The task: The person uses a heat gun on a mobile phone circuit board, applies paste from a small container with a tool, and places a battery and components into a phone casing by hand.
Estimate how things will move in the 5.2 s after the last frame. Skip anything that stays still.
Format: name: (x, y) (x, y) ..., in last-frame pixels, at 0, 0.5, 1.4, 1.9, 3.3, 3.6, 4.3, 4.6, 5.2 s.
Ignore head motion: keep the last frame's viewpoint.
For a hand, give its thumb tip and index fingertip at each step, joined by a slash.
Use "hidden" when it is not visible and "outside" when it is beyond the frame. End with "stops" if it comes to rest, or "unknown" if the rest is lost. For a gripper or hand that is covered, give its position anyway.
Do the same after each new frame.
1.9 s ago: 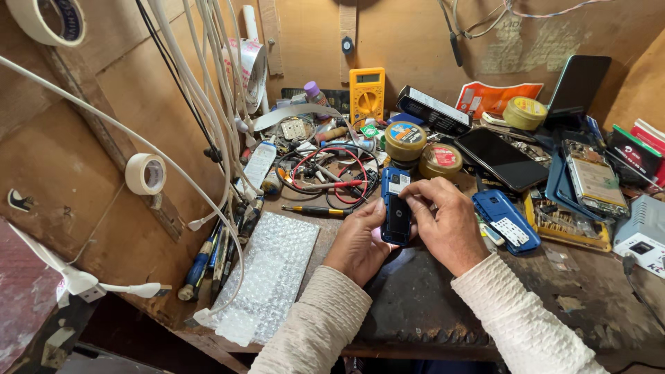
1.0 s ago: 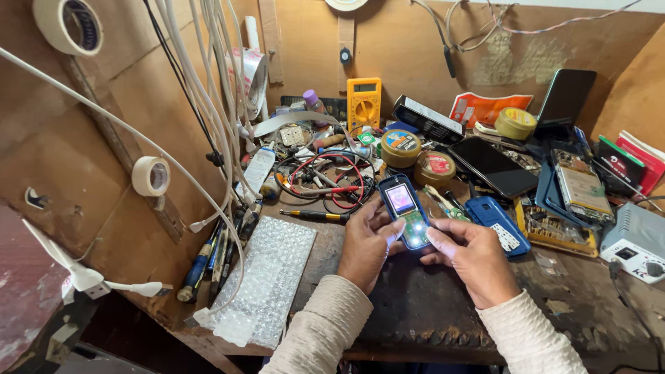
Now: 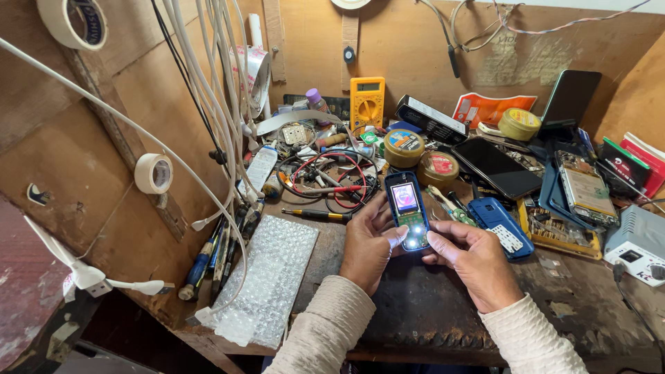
blue keypad phone with exposed circuit board: (407, 211) (404, 213) (395, 212) (386, 212) (416, 202) (414, 203) (415, 204) (413, 204) (386, 203)
left hand: (407, 229)/(394, 188) (397, 224)/(393, 191) (398, 207)/(386, 191) (373, 206)/(391, 199) (406, 218)/(403, 190) (404, 221)/(401, 189) (405, 222)/(404, 191) (408, 221)/(401, 189) (381, 198)/(397, 189)
right hand: (431, 237)/(425, 228) (431, 233)/(423, 228) (415, 226)/(418, 208) (416, 212)/(415, 203) (435, 227)/(430, 217) (433, 226)/(428, 215) (434, 231)/(428, 219) (433, 232)/(427, 219) (410, 221)/(414, 204)

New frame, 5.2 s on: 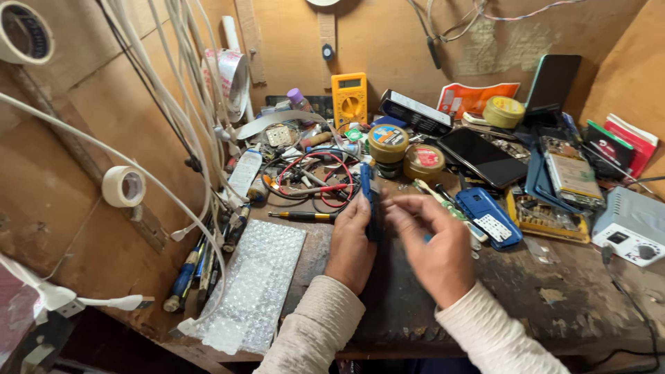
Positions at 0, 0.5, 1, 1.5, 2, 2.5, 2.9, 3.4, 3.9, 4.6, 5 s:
blue keypad phone with exposed circuit board: (370, 201) (372, 203) (374, 204) (392, 200) (386, 207) (385, 209) (391, 216) (387, 212) (390, 202) (383, 198) (383, 198)
black phone battery: hidden (374, 213) (378, 215) (502, 184) (504, 196) hidden hidden hidden hidden (493, 186) (493, 186)
white keypad membrane: (494, 228) (494, 228) (494, 228) (494, 228) (494, 228) (491, 217) (487, 216) (488, 213) (500, 178) (412, 196) (395, 186)
left hand: (364, 196)/(381, 186) (351, 198)/(370, 190) (356, 197)/(373, 191) (394, 205)/(378, 186) (398, 221)/(372, 199) (399, 226)/(368, 202) (405, 244)/(376, 208) (410, 234)/(372, 201) (404, 222)/(378, 192) (402, 217)/(406, 198) (401, 209)/(414, 217)
right hand: (391, 218)/(395, 200) (386, 197)/(385, 191) (388, 194)/(392, 187) (509, 177)/(517, 165) (514, 189)/(522, 180) (487, 218)/(497, 208) (484, 229)/(486, 207) (484, 231)/(488, 207) (488, 203)/(497, 188) (406, 213)/(400, 206) (423, 203)/(415, 203)

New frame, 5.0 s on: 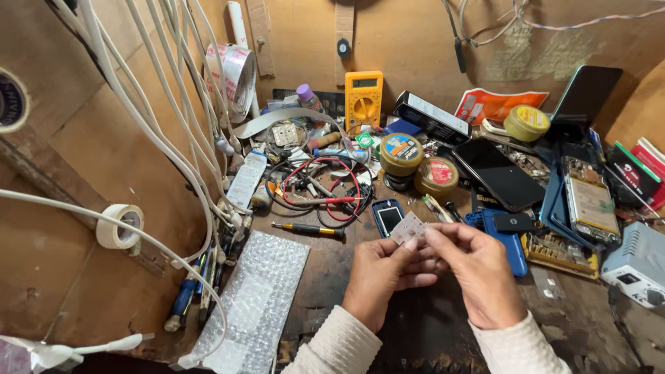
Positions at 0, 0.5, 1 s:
blue keypad phone with exposed circuit board: (392, 223) (392, 223) (396, 237)
white keypad membrane: (408, 231) (422, 229) (406, 248)
left hand: (411, 240)/(424, 248) (383, 251)/(388, 240) (385, 260)/(381, 248)
right hand: (435, 234)/(427, 231) (435, 233)/(435, 228) (421, 246)/(419, 242)

